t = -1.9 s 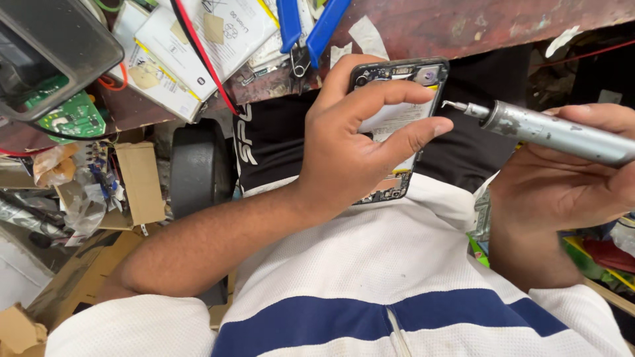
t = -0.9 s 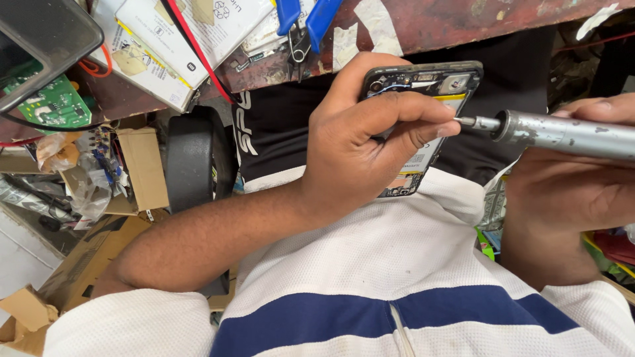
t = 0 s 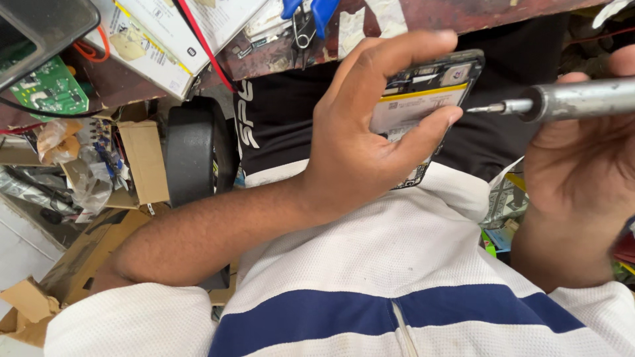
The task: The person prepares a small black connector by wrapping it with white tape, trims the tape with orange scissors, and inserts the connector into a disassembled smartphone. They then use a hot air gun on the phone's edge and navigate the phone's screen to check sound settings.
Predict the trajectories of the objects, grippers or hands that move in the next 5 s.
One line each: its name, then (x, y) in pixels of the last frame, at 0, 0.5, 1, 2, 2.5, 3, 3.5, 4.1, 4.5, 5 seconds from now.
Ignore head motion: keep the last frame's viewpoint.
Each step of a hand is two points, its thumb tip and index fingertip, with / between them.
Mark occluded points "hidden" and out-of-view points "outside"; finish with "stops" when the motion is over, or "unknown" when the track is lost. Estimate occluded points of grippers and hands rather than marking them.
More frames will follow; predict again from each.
black smartphone with open back: (419, 117) (414, 125) (416, 114) (416, 117) (404, 121) (400, 123) (403, 124) (417, 141) (413, 131) (491, 160)
silver electric screwdriver: (585, 99) (568, 174) (516, 243) (514, 237) (508, 231) (507, 228) (508, 227) (587, 144) (508, 103) (523, 263)
left hand: (453, 112)/(435, 55) (443, 111)/(434, 64) (448, 115)/(443, 86) (446, 119)/(443, 94) (442, 114)/(439, 93) (440, 115)/(432, 94) (439, 114)/(433, 96) (455, 126)/(448, 115) (438, 106)/(421, 47) (477, 226)/(490, 122)
right hand: outside/(609, 92) (634, 231)/(608, 171) (591, 292)/(529, 209) (560, 269)/(526, 192) (544, 264)/(508, 181) (539, 255)/(500, 176) (541, 247)/(526, 190) (608, 148)/(624, 154) (443, 165)/(485, 119) (511, 205)/(544, 225)

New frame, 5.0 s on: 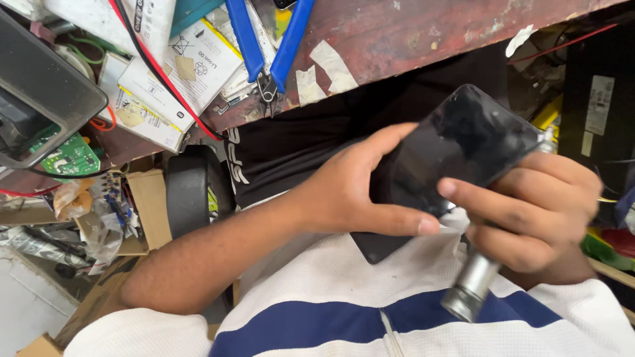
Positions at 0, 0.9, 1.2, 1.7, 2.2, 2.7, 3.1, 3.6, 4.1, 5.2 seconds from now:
black smartphone with open back: (442, 169) (418, 153) (431, 157) (416, 128) (412, 97) (405, 91) (403, 95) (405, 98) (409, 102) (411, 112)
silver electric screwdriver: (486, 256) (479, 240) (486, 250) (543, 199) (479, 199) (443, 223) (426, 229) (447, 211) (440, 220) (496, 233)
left hand: (430, 226)/(436, 137) (416, 212)/(413, 122) (420, 225)/(420, 131) (393, 166)/(393, 103) (368, 148)/(379, 92) (357, 148)/(379, 94) (354, 151)/(373, 90) (358, 153)/(374, 93) (363, 158)/(376, 92) (370, 160)/(390, 111)
right hand: (469, 205)/(496, 219) (440, 169)/(472, 197) (447, 178)/(482, 204) (463, 147)/(512, 157) (460, 142)/(472, 165) (423, 165)/(445, 187) (408, 166)/(430, 192) (431, 149)/(453, 173) (415, 169)/(447, 183) (444, 196)/(479, 187)

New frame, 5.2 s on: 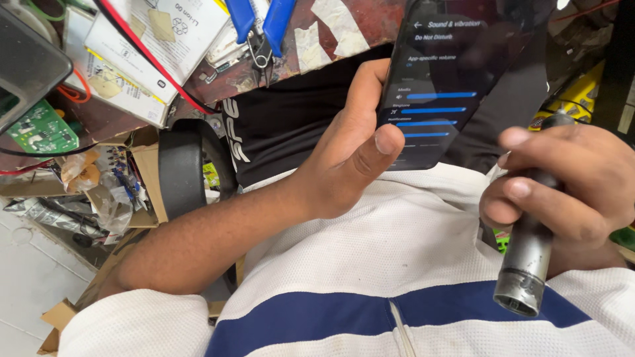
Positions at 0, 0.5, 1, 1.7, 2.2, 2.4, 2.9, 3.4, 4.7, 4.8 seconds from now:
black smartphone with open back: (440, 79) (433, 80) (437, 86) (431, 81) (419, 81) (420, 79) (412, 77) (433, 99) stops
silver electric screwdriver: (533, 228) (477, 220) (446, 203) (524, 194) (562, 202) (585, 201) (552, 175) (543, 193) (489, 198) (503, 192)
left hand: (387, 140)/(411, 79) (373, 146)/(401, 67) (382, 156)/(407, 72) (364, 148)/(395, 65) (340, 143)/(386, 55) (320, 134)/(380, 41) (255, 72)/(369, 6) (347, 108)/(393, 30) (365, 113)/(421, 88) (366, 116)/(420, 90)
right hand: (471, 181)/(517, 172) (436, 178)/(490, 177) (409, 169)/(462, 167) (483, 138)/(521, 144) (514, 149)/(539, 155) (509, 139)/(534, 147) (465, 194)/(507, 179) (537, 229)/(539, 208) (442, 206)/(455, 135) (443, 195)/(469, 123)

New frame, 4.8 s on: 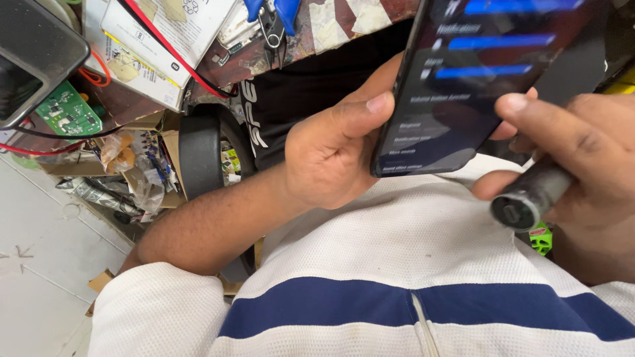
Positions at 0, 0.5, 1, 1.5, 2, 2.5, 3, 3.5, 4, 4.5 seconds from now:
black smartphone with open back: (471, 74) (466, 76) (468, 71) (472, 68) (482, 52) (489, 51) (486, 47) (489, 45) (484, 51) (471, 51)
silver electric screwdriver: (544, 183) (608, 218) (570, 235) (540, 234) (530, 231) (536, 225) (539, 225) (528, 233) (534, 231) (578, 231)
left hand: (387, 97)/(451, 68) (386, 88)/(454, 51) (393, 88)/(457, 61) (394, 93)/(459, 67) (376, 82)/(456, 48) (341, 69)/(451, 50) (338, 68)/(458, 41) (340, 65)/(458, 36) (341, 69)/(455, 41) (323, 61)/(448, 29)
right hand: (472, 186)/(507, 105) (540, 182)/(584, 132) (516, 162)/(543, 141) (482, 189)/(510, 169) (473, 178)/(507, 161) (477, 171)/(511, 156) (475, 168)/(509, 158) (481, 199)/(494, 173) (493, 211)/(489, 207) (491, 271)/(505, 267)

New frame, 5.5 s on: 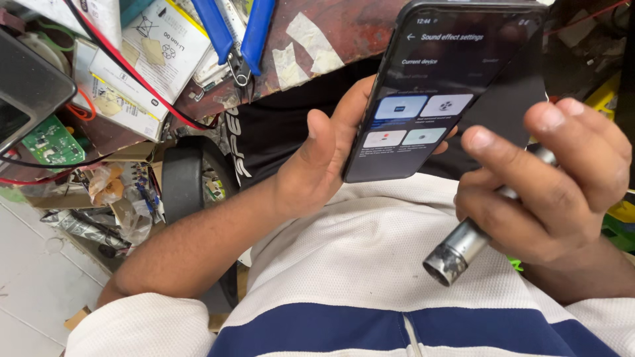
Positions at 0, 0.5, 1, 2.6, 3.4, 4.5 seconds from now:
black smartphone with open back: (432, 91) (435, 98) hidden (388, 121) (380, 97) (384, 117)
silver electric screwdriver: (481, 223) (478, 235) (476, 282) (447, 267) (434, 221) (368, 252)
right hand: (485, 165)/(479, 167) (470, 175)/(473, 180) (380, 341)/(381, 334) (364, 299)/(345, 300) (413, 168)/(410, 180) (362, 196)/(354, 197)

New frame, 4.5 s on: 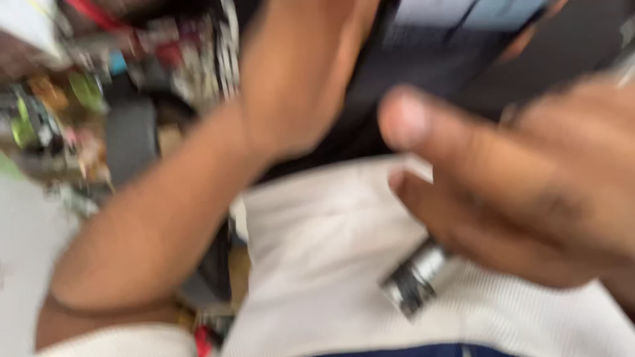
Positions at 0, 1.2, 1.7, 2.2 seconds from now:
black smartphone with open back: (451, 35) outside outside outside
silver electric screwdriver: (429, 263) (534, 187) (542, 181) (566, 190)
left hand: (272, 16)/outside outside outside outside
right hand: (417, 167)/(405, 168) (491, 116)/(491, 122) (509, 105)/(509, 111) (568, 77)/(525, 118)

